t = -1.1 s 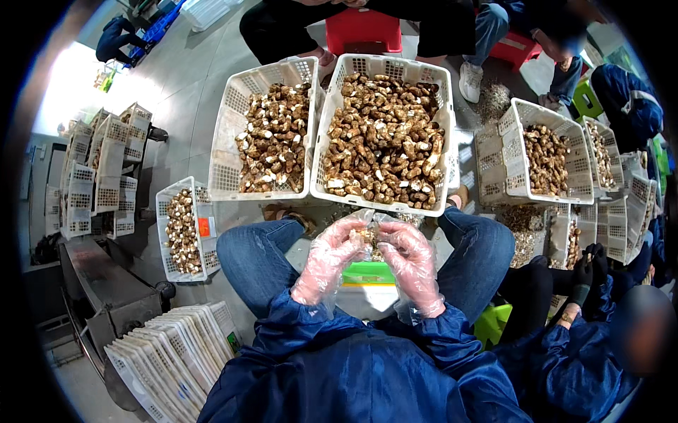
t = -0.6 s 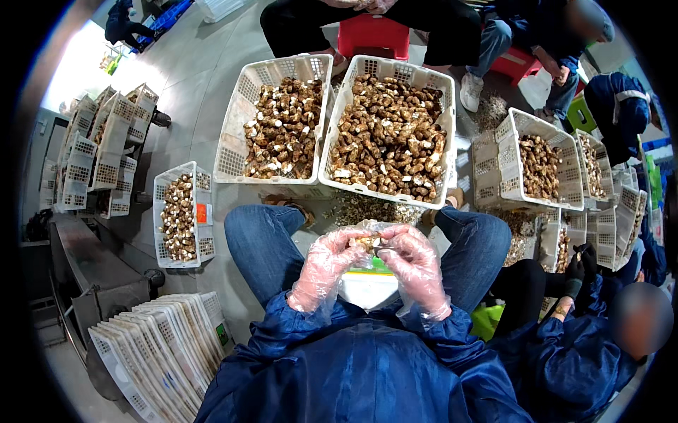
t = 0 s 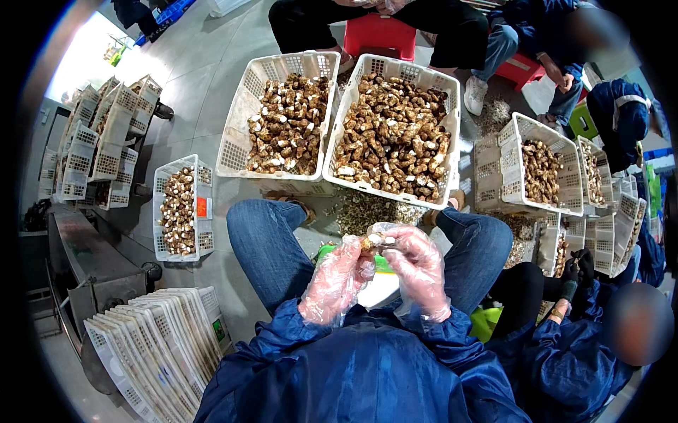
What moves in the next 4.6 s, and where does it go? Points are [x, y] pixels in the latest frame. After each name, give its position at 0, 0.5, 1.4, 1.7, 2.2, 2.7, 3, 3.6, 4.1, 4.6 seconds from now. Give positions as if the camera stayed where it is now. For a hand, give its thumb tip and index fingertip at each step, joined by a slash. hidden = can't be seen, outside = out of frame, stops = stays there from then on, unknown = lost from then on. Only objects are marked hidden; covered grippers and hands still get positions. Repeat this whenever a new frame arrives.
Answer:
brown and white mushroom: [367, 243] [370, 243] [367, 247] [365, 250] [368, 258] [371, 260] [373, 257] [368, 248] stops
small paring knife: [382, 242] [381, 244] [380, 251] [379, 252] [382, 259] [390, 263] [389, 260] [379, 251] [382, 252] [381, 244]
left hand: [355, 242]/[368, 244] [356, 242]/[369, 245] [368, 252]/[369, 236] [369, 259]/[365, 236] [369, 268]/[372, 233] [371, 264]/[376, 234] [365, 254]/[379, 244] [355, 239]/[374, 232] stops
right hand: [386, 252]/[390, 251] [387, 249]/[387, 242] [389, 254]/[390, 252] [388, 256]/[387, 256] [390, 257]/[387, 256] [398, 259]/[391, 255] [399, 255]/[391, 250] [382, 260]/[386, 253] [386, 254]/[386, 249] [391, 247]/[389, 241]

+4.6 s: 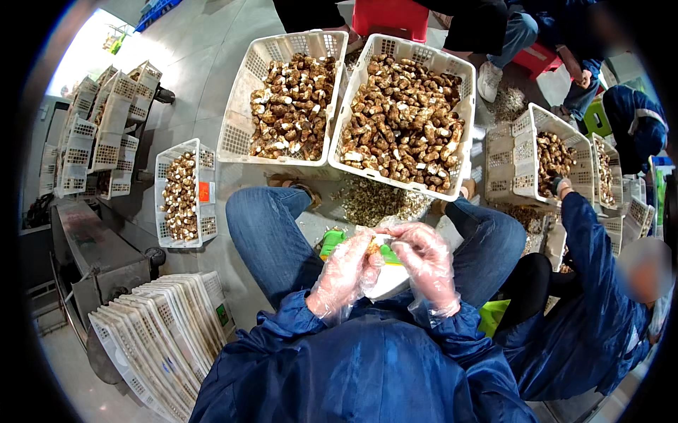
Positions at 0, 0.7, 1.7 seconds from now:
small paring knife: [388, 240] [387, 227] [403, 214]
left hand: [365, 233]/[386, 239] [364, 135]/[365, 129] [377, 161]/[388, 150]
right hand: [398, 244]/[397, 238] [389, 231]/[391, 238] [407, 218]/[412, 228]

